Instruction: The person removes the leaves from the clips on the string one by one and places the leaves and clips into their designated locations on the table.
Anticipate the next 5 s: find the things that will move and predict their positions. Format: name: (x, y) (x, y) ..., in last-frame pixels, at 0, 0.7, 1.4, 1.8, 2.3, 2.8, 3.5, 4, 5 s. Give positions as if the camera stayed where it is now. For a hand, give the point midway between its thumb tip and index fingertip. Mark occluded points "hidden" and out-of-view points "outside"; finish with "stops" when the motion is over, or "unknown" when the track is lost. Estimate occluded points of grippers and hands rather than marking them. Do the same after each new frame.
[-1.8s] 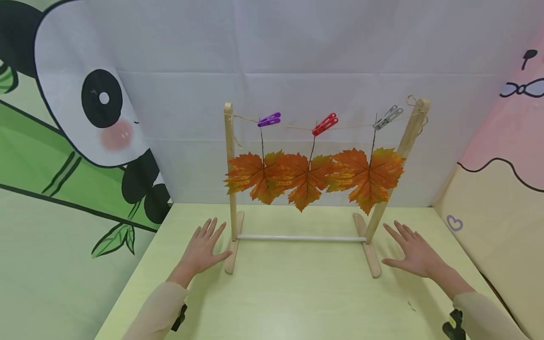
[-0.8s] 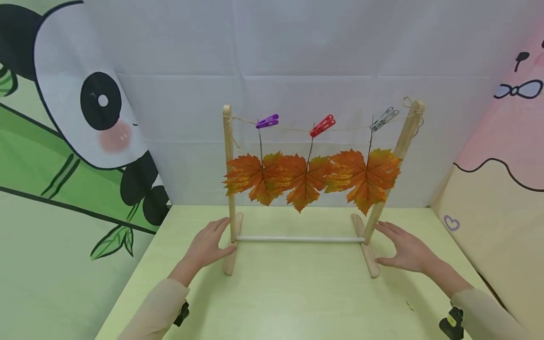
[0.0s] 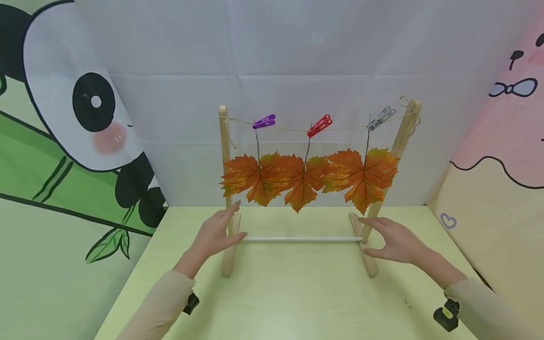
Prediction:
left hand: (236, 218) (245, 201) (258, 183) (265, 167) (262, 150) (248, 143) (253, 143) stops
right hand: (353, 235) (343, 221) (336, 198) (333, 184) (323, 169) (302, 150) (281, 132) (271, 123) (263, 123)

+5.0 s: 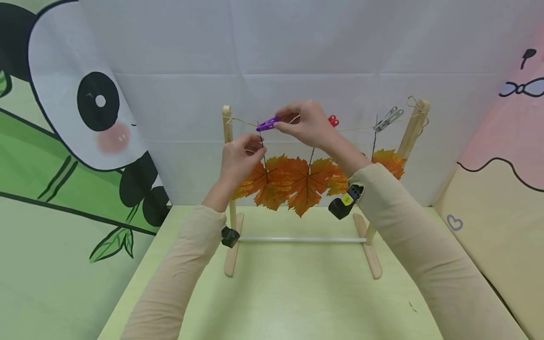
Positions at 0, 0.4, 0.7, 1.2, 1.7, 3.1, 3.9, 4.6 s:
orange maple leaf: (269, 183) (265, 182) (262, 184) (256, 188) (254, 196) (239, 225) (225, 251) (214, 278)
purple clothespin: (268, 125) (268, 123) (268, 118) (271, 120) (284, 131) (338, 191) (353, 220) (350, 237)
left hand: (257, 146) (255, 146) (253, 149) (248, 153) (246, 162) (233, 190) (222, 212) (213, 229)
right hand: (267, 124) (268, 122) (270, 118) (272, 121) (285, 135) (339, 194) (352, 223) (348, 238)

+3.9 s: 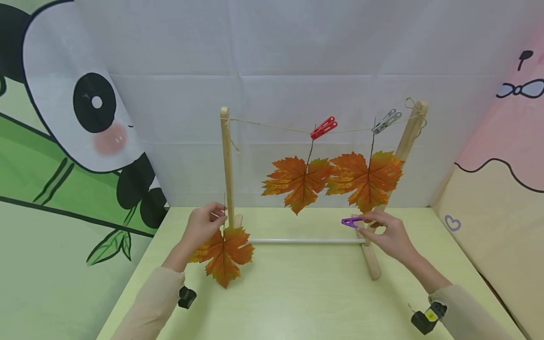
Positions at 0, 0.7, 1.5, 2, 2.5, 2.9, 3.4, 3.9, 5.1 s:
orange maple leaf: (224, 253) (211, 280) (202, 297) (204, 301) (206, 303) (206, 305) (207, 305) (207, 305) (213, 308)
purple clothespin: (351, 222) (348, 238) (348, 252) (346, 258) (347, 266) (349, 268) (353, 269) (357, 272) (355, 278)
left hand: (220, 213) (211, 231) (202, 253) (202, 259) (203, 261) (203, 265) (204, 265) (202, 265) (216, 251)
right hand: (351, 225) (346, 240) (346, 253) (346, 258) (345, 267) (347, 268) (350, 269) (354, 272) (352, 281)

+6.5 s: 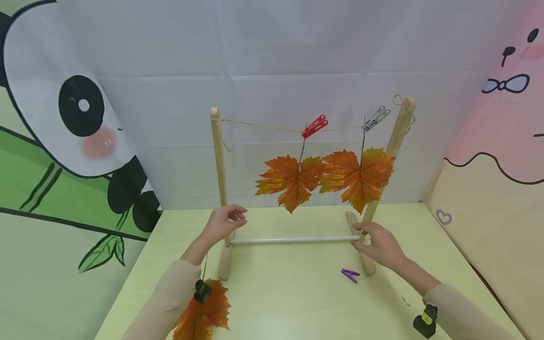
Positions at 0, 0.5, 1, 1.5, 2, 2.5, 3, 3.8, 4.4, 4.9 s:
left hand: (239, 216) (247, 203) (252, 192) (265, 180) (278, 170) (291, 150) (297, 151) (300, 154) stops
right hand: (344, 235) (336, 221) (334, 204) (328, 191) (321, 173) (325, 157) (326, 146) (324, 128) (315, 123) (315, 127)

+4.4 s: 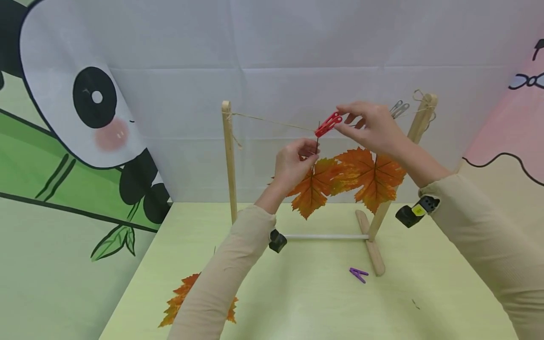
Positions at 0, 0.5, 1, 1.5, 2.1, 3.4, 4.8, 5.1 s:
orange maple leaf: (312, 186) (311, 185) (308, 187) (301, 193) (290, 201) (278, 225) (267, 269) (264, 277)
red clothespin: (328, 124) (328, 127) (330, 122) (330, 110) (334, 118) (339, 166) (342, 216) (340, 226)
left hand: (311, 152) (311, 153) (308, 154) (302, 160) (291, 169) (275, 192) (260, 227) (257, 234)
right hand: (329, 119) (328, 123) (332, 120) (335, 109) (338, 120) (343, 168) (342, 217) (341, 227)

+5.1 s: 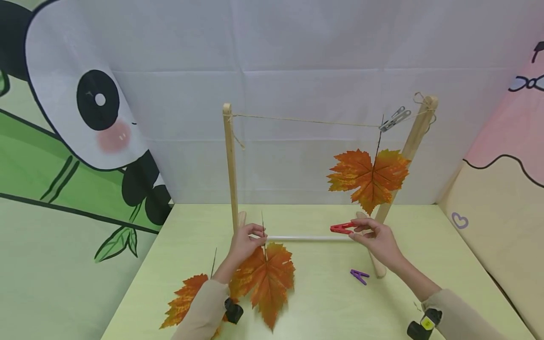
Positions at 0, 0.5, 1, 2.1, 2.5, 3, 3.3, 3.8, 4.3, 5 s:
orange maple leaf: (266, 278) (264, 287) (263, 295) (263, 301) stops
red clothespin: (342, 228) (342, 240) (341, 248) (340, 256) stops
left hand: (259, 235) (255, 244) (254, 254) (252, 264) (252, 262) (252, 261) (250, 262) (248, 259) (251, 259) (254, 255)
right hand: (342, 228) (341, 240) (339, 248) (339, 256) stops

